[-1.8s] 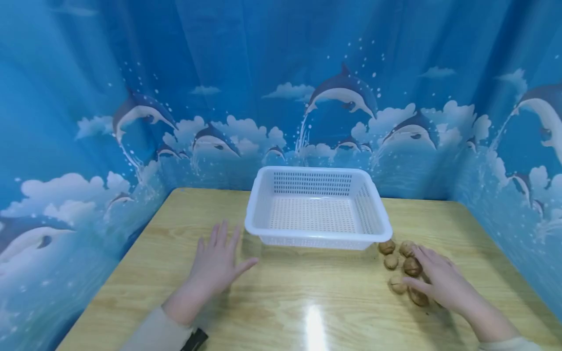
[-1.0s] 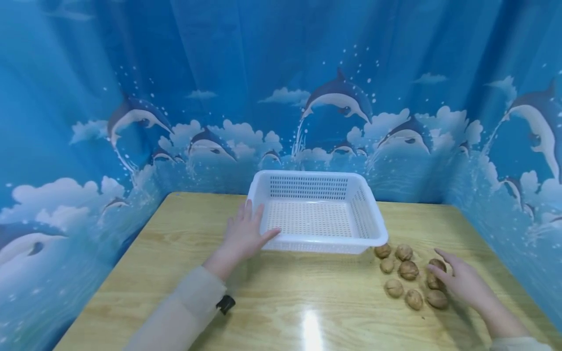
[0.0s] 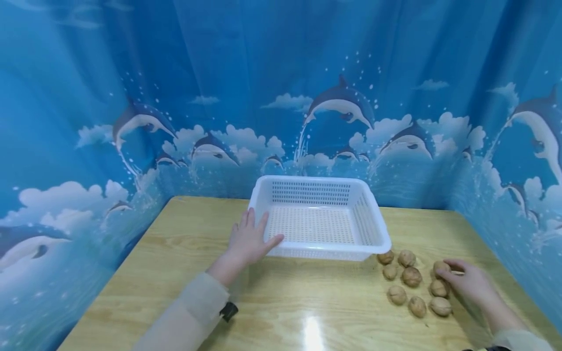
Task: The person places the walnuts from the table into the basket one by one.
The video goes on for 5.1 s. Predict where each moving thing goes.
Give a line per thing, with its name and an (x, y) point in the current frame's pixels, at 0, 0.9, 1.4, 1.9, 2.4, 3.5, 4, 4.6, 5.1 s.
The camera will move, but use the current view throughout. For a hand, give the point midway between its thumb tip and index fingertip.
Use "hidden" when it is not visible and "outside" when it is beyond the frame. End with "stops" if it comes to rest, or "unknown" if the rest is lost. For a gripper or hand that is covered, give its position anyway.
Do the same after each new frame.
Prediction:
round brown walnut: (441, 269) (417, 237) (405, 232) (389, 220) (363, 204) (332, 185) (326, 189) (276, 222) (276, 222)
right hand: (440, 264) (419, 234) (409, 227) (392, 215) (366, 199) (331, 182) (325, 186) (323, 189) (330, 182)

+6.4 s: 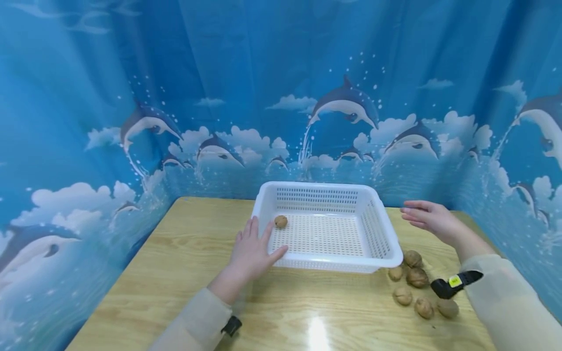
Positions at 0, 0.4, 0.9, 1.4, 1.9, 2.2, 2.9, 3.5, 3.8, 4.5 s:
light brown walnut: (412, 259) (412, 259) (412, 259) (412, 259) (417, 243) (420, 227) (407, 196) (377, 192) (364, 192) (338, 188)
right hand: (404, 206) (416, 231) (414, 252) (412, 256) (415, 242) (420, 223) (406, 192) (377, 189) (364, 188) (338, 186)

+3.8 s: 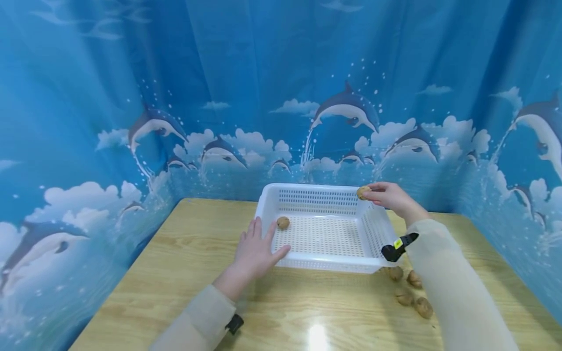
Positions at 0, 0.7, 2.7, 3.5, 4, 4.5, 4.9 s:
light brown walnut: (364, 193) (339, 189) (280, 214) stops
brown walnut: hidden hidden hidden hidden hidden (400, 248) (406, 238)
right hand: (365, 190) (339, 187) (390, 189) (397, 229) unknown

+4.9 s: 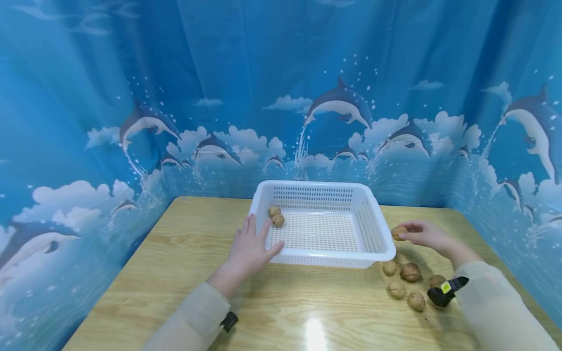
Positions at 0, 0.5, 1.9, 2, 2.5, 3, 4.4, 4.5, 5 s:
brown walnut: (400, 233) (408, 208) (350, 185) (346, 186) (326, 191) (319, 191) (271, 245) stops
right hand: (399, 230) (408, 206) (351, 183) (346, 184) (325, 189) (320, 189) (379, 202) (384, 205) (398, 236)

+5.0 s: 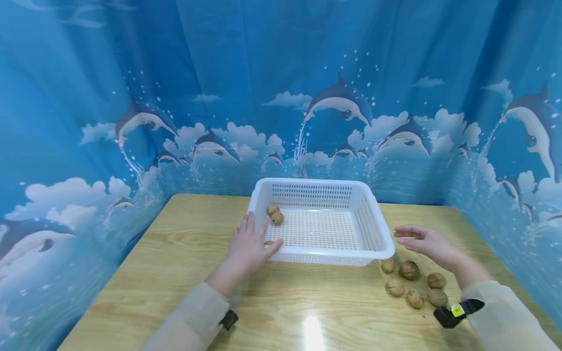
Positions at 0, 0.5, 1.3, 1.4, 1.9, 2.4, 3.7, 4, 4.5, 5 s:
small pale walnut: (387, 265) (387, 265) (388, 265) (388, 265) (402, 250) (409, 227) (363, 194) (354, 188) (339, 184) (333, 184)
right hand: (397, 235) (390, 250) (385, 265) (386, 265) (400, 249) (407, 224) (361, 191) (352, 187) (338, 183) (332, 182)

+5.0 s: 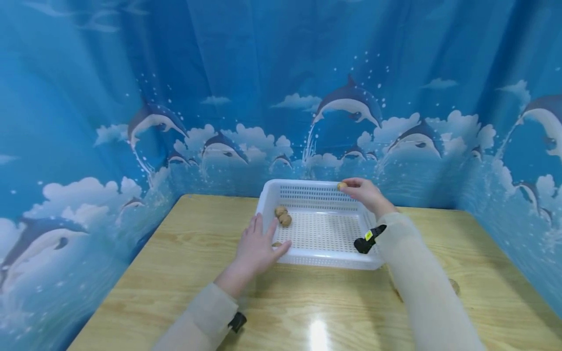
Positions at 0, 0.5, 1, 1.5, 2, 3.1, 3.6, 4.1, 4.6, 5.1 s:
small pale walnut: (342, 186) (332, 190) (291, 213) stops
large dark walnut: (421, 277) (421, 277) (421, 277) (421, 277) (421, 277) (421, 277) (420, 276) (420, 261) (414, 238) (396, 224)
right hand: (340, 185) (331, 189) (330, 188) (346, 183) (373, 192) (419, 250) (418, 273) (419, 260) (414, 235) (396, 221)

